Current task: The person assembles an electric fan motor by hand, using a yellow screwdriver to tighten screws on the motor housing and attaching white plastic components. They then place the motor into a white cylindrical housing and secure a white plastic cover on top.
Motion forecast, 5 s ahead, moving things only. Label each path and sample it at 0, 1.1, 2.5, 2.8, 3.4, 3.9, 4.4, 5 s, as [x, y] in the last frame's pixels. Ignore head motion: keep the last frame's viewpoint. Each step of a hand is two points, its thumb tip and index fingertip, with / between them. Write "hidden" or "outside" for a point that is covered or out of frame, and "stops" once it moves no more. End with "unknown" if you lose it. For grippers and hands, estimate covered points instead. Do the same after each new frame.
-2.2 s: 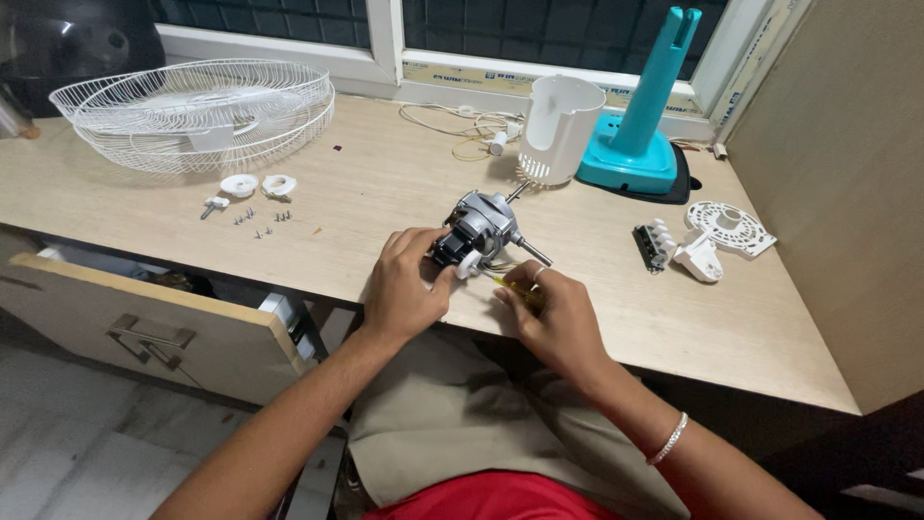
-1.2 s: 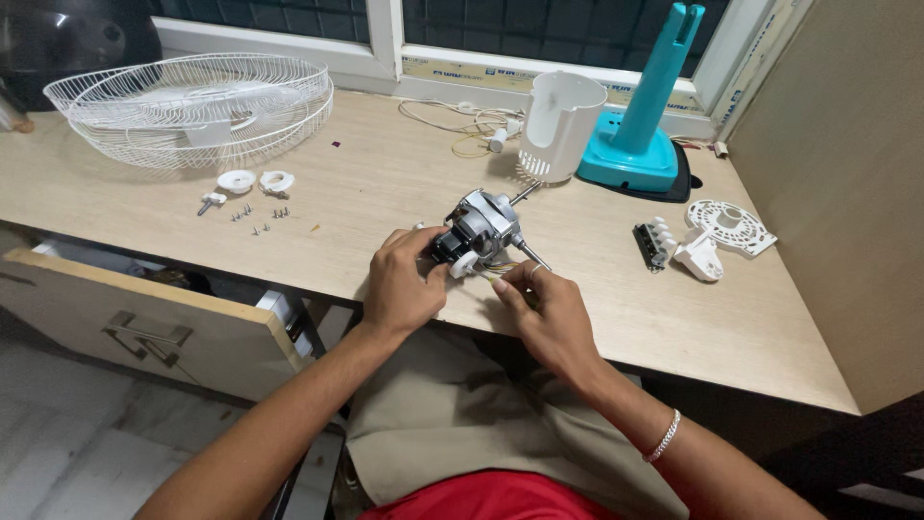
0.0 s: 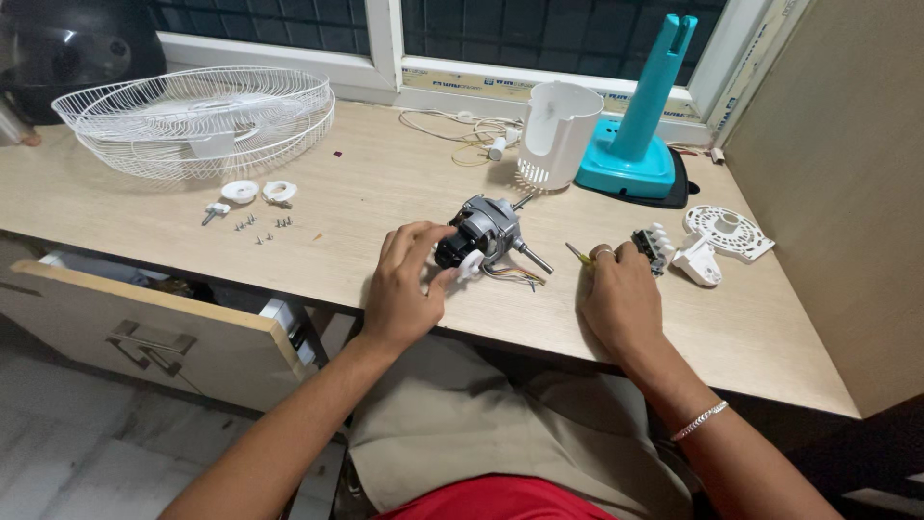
yellow screwdriver: [586, 259] [601, 275] stops
left hand: [454, 275]/[452, 233] [479, 275]/[491, 245] [413, 245]/[432, 214] [420, 246]/[435, 232] [428, 238]/[432, 242] [431, 251]/[436, 241] [432, 245]/[435, 242] [435, 245]/[429, 247]
right hand: [588, 267]/[596, 257] [515, 303]/[507, 262] [511, 301]/[506, 263] [510, 301]/[507, 264] [511, 299]/[507, 263] [511, 299]/[508, 262] [517, 294]/[520, 252] [517, 294]/[521, 252]

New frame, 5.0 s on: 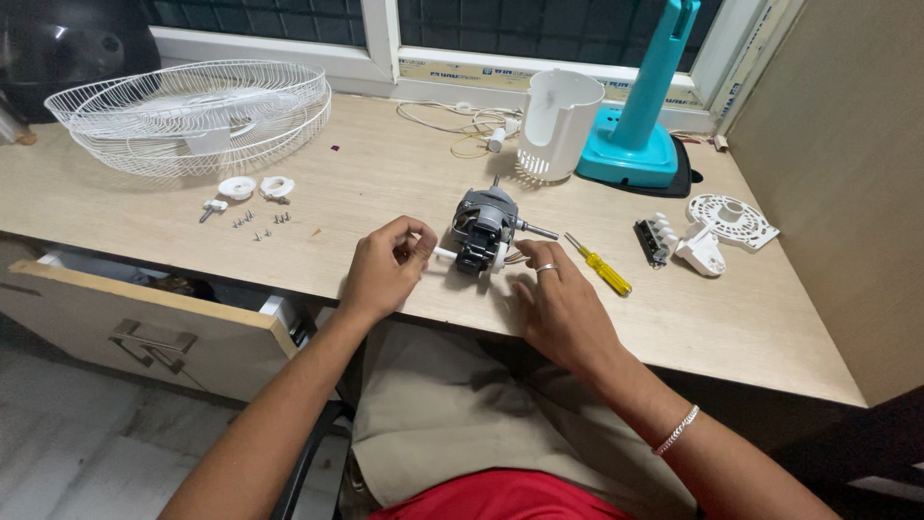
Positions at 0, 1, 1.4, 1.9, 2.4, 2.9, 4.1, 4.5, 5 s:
left hand: [435, 239]/[429, 240] [438, 253]/[433, 240] [442, 258]/[432, 242] [443, 260]/[431, 249] [447, 259]/[436, 253] [459, 260]/[438, 248] [438, 241]/[425, 242] stops
right hand: [519, 287]/[522, 244] [518, 286]/[520, 244] [528, 279]/[530, 239] [534, 277]/[520, 253] [533, 276]/[520, 252] [558, 266]/[547, 249] [540, 275]/[536, 250] [537, 278]/[534, 252] [542, 268]/[543, 244]

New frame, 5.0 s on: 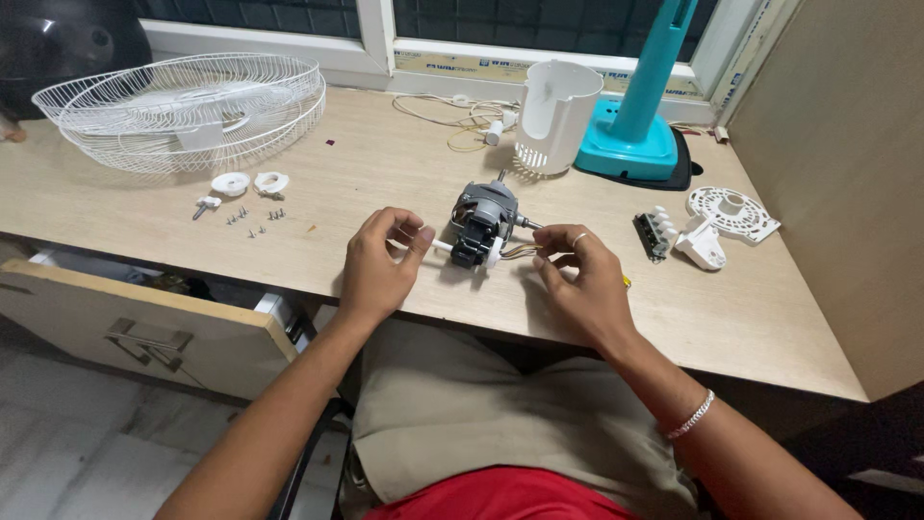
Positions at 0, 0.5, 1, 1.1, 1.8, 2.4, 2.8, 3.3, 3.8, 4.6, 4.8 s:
white cylindrical motor housing: [556, 117] [556, 117] [555, 120] [555, 120] [484, 99] [421, 144] [409, 149] [407, 150] [415, 153] [422, 154] [424, 153]
left hand: [432, 231]/[418, 229] [455, 208]/[450, 188] [412, 167]/[418, 173] [413, 167]/[418, 172] [450, 199]/[393, 125] [449, 190]/[383, 127] [440, 186]/[371, 141] [437, 184]/[370, 142] [442, 184]/[377, 143] [447, 188]/[383, 142] [449, 189]/[386, 142]
right hand: [537, 264]/[539, 240] [600, 162]/[618, 132] [547, 137]/[582, 87] [548, 141]/[582, 100] [487, 156]/[511, 118] [478, 152]/[499, 104] [478, 187]/[498, 173] [467, 228]/[479, 184] [466, 227]/[476, 190] [469, 226]/[468, 193] [466, 224]/[469, 192]

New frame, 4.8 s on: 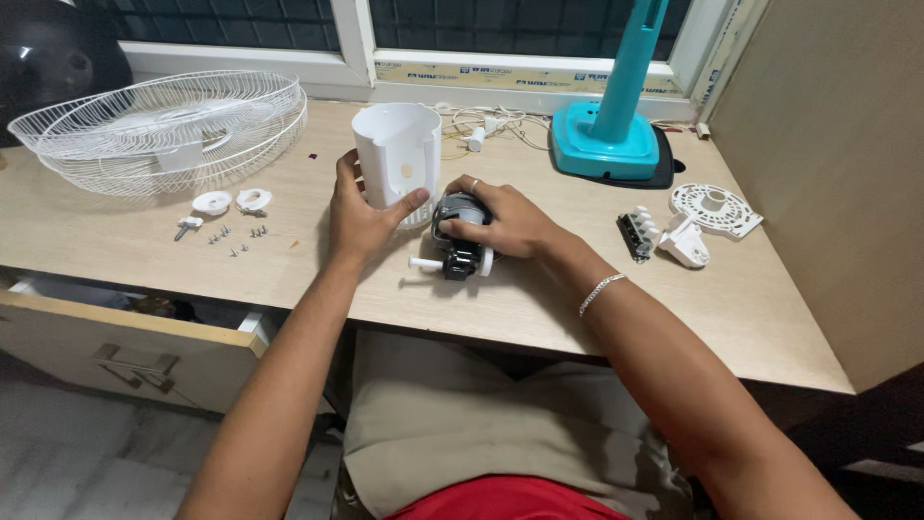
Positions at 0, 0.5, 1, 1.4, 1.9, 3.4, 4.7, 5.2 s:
grey metal fan motor: [462, 233] [459, 232] [458, 232] [458, 232] [483, 188] [519, 144] [487, 163] [505, 148]
white cylindrical motor housing: [399, 162] [395, 162] [395, 161] [394, 162] [405, 162] [469, 208] [393, 223] [426, 216]
left hand: [426, 196]/[362, 152] [425, 194]/[362, 154] [423, 194]/[362, 153] [423, 194]/[360, 154] [432, 201]/[368, 155] [491, 200]/[439, 139] [417, 238]/[436, 155] [457, 240]/[443, 141]
right hand: [444, 230]/[448, 198] [438, 231]/[450, 203] [441, 241]/[448, 200] [438, 241]/[447, 200] [475, 187]/[482, 148] [484, 171]/[527, 110] [448, 199]/[502, 112] [465, 166]/[511, 112]

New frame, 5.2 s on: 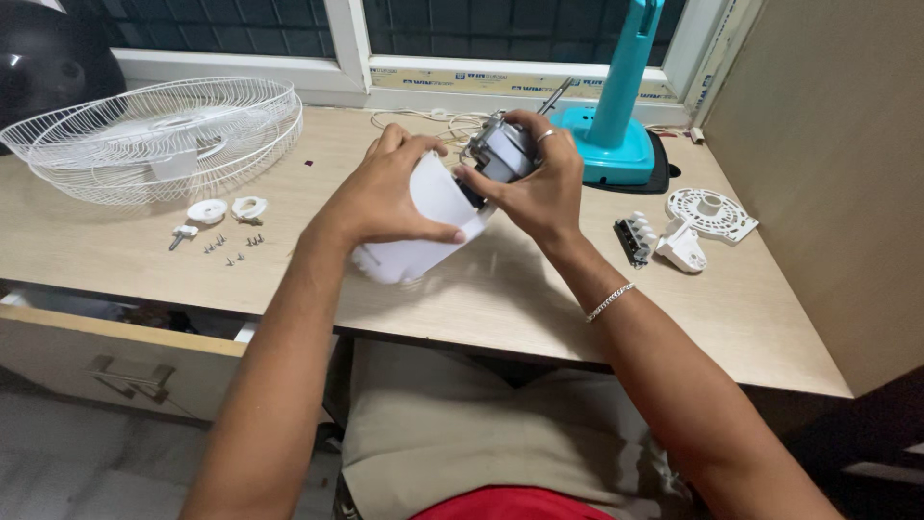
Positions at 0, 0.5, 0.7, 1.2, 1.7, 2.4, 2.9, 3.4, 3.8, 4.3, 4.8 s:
grey metal fan motor: [500, 155] [507, 159] [497, 154] [502, 155] [484, 170] [469, 184] [442, 186] [442, 192] [420, 191] [451, 183] [480, 177]
white cylindrical motor housing: [422, 224] [464, 214] [472, 213] [484, 218] [470, 224] [456, 221] [447, 222] [447, 222] [440, 227] [440, 219] [445, 212]
left hand: [452, 247]/[437, 149] [505, 228]/[465, 131] [507, 229]/[476, 128] [524, 229]/[479, 119] [484, 145]/[482, 120] [449, 144]/[460, 150] [410, 150]/[420, 167] [396, 138]/[431, 158] [424, 246]/[414, 147] [459, 285]/[419, 194] [456, 286]/[418, 184]
right hand: [460, 173]/[504, 119] [506, 131]/[521, 112] [491, 153]/[504, 123] [507, 137]/[537, 92] [476, 175]/[503, 95] [477, 148]/[502, 95] [500, 130]/[493, 125] [474, 139]/[478, 132] [373, 179]/[394, 129] [379, 127]/[393, 169] [515, 76]/[521, 138]

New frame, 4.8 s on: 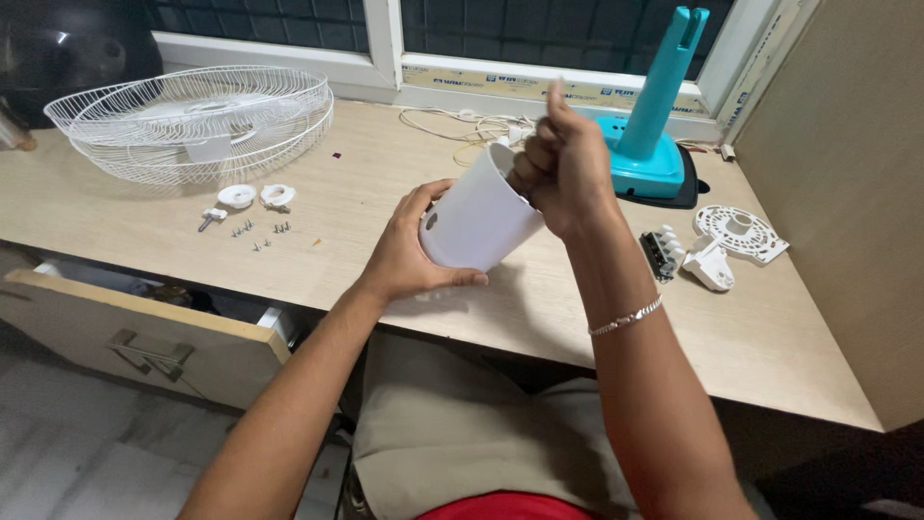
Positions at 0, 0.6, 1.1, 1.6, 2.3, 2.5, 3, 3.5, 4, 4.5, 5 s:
grey metal fan motor: [520, 181] [565, 226] [566, 225] [576, 232] [572, 240] [567, 240] [525, 249] [480, 225] [488, 219] [489, 211] [504, 223]
white cylindrical motor housing: [481, 214] [508, 236] [508, 237] [518, 245] [537, 248] [537, 247] [516, 257] [481, 249] [487, 244] [490, 230] [499, 233]
left hand: [486, 287]/[455, 184] [495, 298]/[482, 204] [497, 302]/[486, 202] [498, 308]/[498, 206] [513, 308]/[515, 221] [503, 263]/[509, 213] [531, 244]/[534, 187] [466, 203]/[471, 196] [447, 196]/[470, 196] [451, 189]/[470, 189] [466, 194]/[471, 173]
right hand: [564, 83]/[565, 145] [668, 147]/[644, 214] [700, 166]/[653, 227] [716, 159]/[662, 228] [743, 151]/[682, 223] [721, 142]/[671, 218] [624, 124]/[585, 182] [477, 106]/[460, 143] [526, 94]/[538, 99] [548, 185]/[546, 157] [520, 285]/[528, 185]

